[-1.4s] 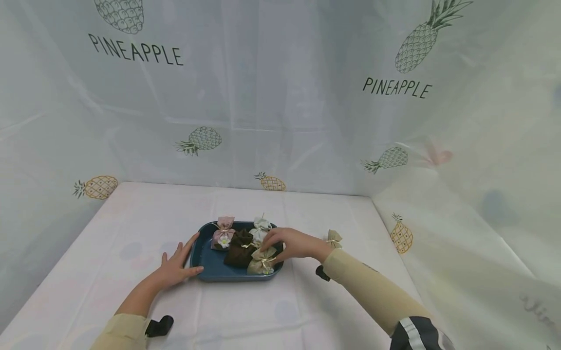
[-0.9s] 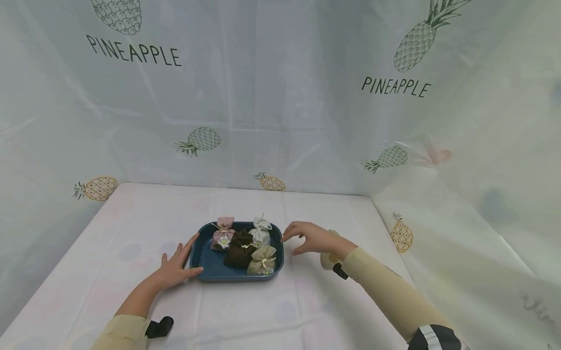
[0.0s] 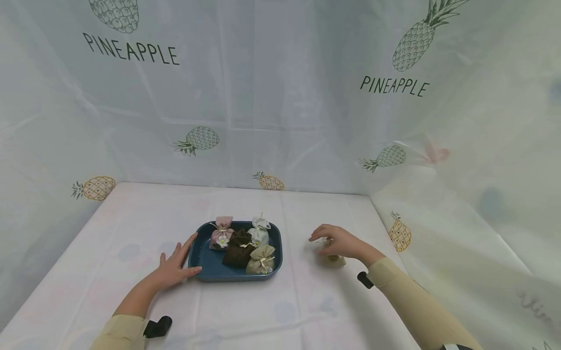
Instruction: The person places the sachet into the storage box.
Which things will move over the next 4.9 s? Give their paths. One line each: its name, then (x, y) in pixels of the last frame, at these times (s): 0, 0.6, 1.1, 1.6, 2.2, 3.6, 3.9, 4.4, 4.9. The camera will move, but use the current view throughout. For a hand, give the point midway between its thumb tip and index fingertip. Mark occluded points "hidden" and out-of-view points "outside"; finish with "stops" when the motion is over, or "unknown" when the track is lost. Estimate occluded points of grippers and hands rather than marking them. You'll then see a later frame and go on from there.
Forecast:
beige fabric sachet with ribbon: (331, 254) (331, 253) (332, 252) (332, 253) (332, 253) (307, 252) (299, 249) (277, 251) (251, 252)
right hand: (315, 251) (330, 249) (332, 252) (331, 251) (331, 253) (308, 255) (298, 253) (278, 250) (255, 252)

